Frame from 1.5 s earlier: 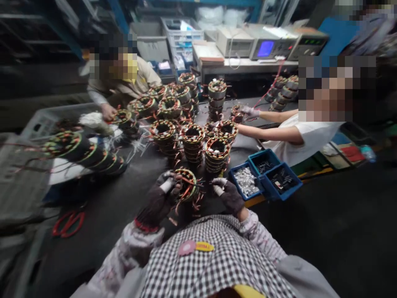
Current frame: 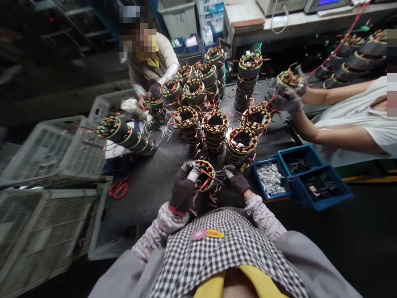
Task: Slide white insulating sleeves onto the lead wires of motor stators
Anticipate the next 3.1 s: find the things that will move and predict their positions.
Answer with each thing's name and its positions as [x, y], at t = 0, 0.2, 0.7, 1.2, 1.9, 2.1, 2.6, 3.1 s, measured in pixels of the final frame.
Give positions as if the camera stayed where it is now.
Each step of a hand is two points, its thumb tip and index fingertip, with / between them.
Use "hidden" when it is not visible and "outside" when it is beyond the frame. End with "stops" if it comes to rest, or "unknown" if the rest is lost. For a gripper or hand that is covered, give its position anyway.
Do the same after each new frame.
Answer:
left hand: [202, 166]/[198, 166] [205, 165]/[200, 166] [204, 166]/[199, 167] [203, 166]/[198, 168] [205, 164]/[200, 167] [204, 165]/[199, 167] [204, 164]/[198, 166] [219, 168]/[213, 165]
right hand: [222, 170]/[223, 171] [223, 170]/[224, 169] [222, 169]/[224, 169] [220, 170]/[221, 169] [219, 174]/[219, 174] [217, 174]/[216, 176] [222, 180]/[219, 176] [219, 175]/[218, 165]

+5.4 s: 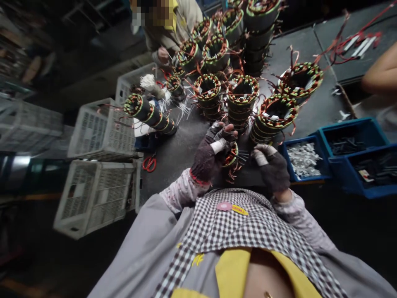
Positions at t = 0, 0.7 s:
left hand: [230, 138]/[225, 124] [241, 134]/[240, 122]
right hand: [249, 150]/[247, 147] [243, 149]/[237, 143]

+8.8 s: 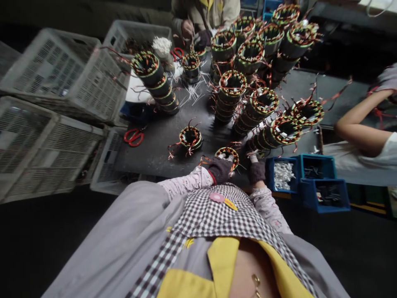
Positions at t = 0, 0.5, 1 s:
wound motor stator with lead wires: [227, 159] [226, 158] [191, 130]
left hand: [230, 171]/[231, 158] [230, 171]/[230, 165] [194, 147]/[192, 142]
right hand: [244, 150]/[242, 154] [239, 140]/[238, 141] [245, 163]/[244, 163]

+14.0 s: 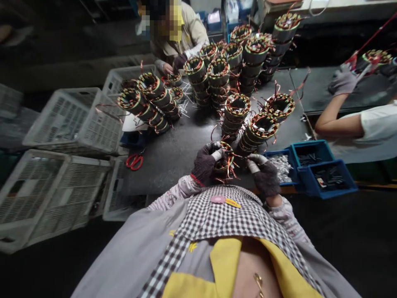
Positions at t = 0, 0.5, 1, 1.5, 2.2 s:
left hand: [229, 151]/[222, 148] [230, 150]/[221, 148] [230, 151]/[222, 148] [237, 155]/[231, 151] [233, 157]/[227, 151]
right hand: [247, 160]/[245, 159] [244, 160]/[241, 158] [238, 158]/[235, 156] [244, 160]/[242, 157] [237, 167]/[237, 167]

